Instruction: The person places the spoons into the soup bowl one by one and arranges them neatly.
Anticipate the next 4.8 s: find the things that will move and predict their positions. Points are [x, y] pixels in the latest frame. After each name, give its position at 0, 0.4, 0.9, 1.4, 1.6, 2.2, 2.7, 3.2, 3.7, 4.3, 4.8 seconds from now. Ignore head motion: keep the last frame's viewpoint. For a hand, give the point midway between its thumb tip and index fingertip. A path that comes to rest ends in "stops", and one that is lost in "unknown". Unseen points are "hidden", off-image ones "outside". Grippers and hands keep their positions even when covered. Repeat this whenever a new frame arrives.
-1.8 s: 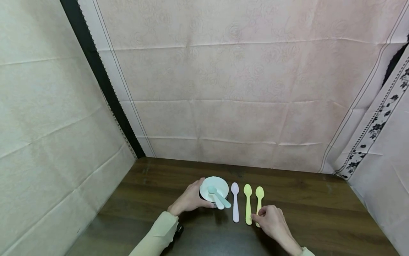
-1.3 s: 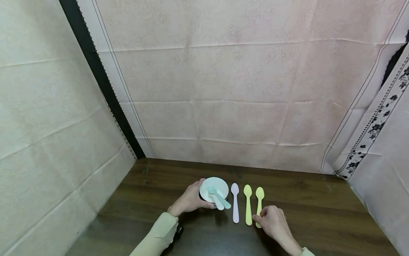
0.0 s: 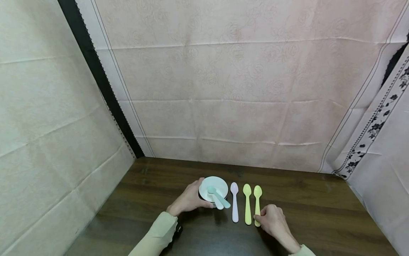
yellow plastic spoon: [258, 203] [256, 203] [256, 203] [256, 203] [256, 203] [256, 202] [256, 199] [252, 197] [249, 196] [246, 194] [244, 193]
right hand: [254, 218] [253, 218] [254, 219] [255, 219] [255, 218] [255, 217] [254, 214] [252, 212] [249, 211] [246, 210] [244, 207]

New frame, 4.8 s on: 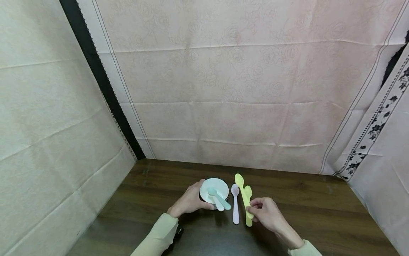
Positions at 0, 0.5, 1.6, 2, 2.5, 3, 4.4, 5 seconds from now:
yellow plastic spoon: [244, 194] [242, 194] [238, 194] [235, 194] [233, 194] [230, 195] [225, 196] [222, 195]
right hand: [245, 209] [244, 208] [242, 206] [239, 204] [238, 202] [236, 202] [230, 202] [227, 201]

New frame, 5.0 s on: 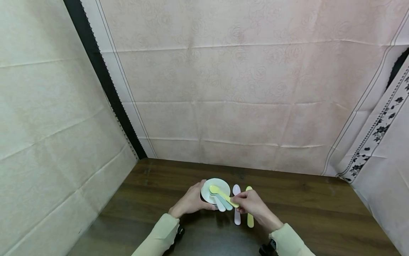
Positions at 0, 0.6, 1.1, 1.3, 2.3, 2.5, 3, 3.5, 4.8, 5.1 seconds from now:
right hand: [228, 202] [230, 203] [233, 206] [234, 207] [239, 212] [239, 213] [243, 212] [246, 212] [247, 215] [248, 216]

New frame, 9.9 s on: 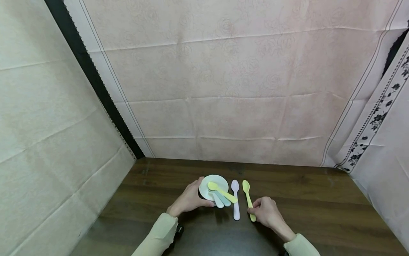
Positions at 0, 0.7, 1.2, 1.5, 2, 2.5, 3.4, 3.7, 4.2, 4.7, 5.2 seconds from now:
yellow plastic spoon: [249, 199] [249, 199] [249, 199] [249, 198] [249, 197] [248, 195] [247, 191] [247, 190] [243, 189] [241, 189] [237, 188]
right hand: [249, 211] [249, 211] [249, 211] [249, 209] [249, 208] [249, 206] [248, 200] [247, 199] [245, 198] [243, 197] [240, 196]

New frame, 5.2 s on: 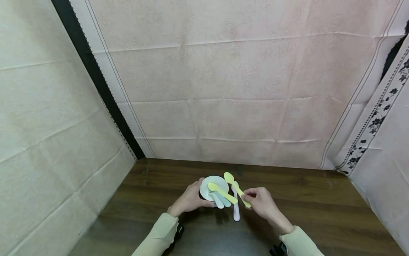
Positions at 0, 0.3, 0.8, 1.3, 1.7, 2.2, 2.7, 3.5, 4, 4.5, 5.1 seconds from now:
yellow plastic spoon: [238, 189] [236, 189] [234, 189] [232, 189] [230, 189] [229, 190] [228, 191] [225, 191] stops
right hand: [240, 197] [238, 196] [237, 196] [235, 195] [234, 195] [233, 196] [232, 196] [230, 194] [229, 194] [232, 192] [236, 194]

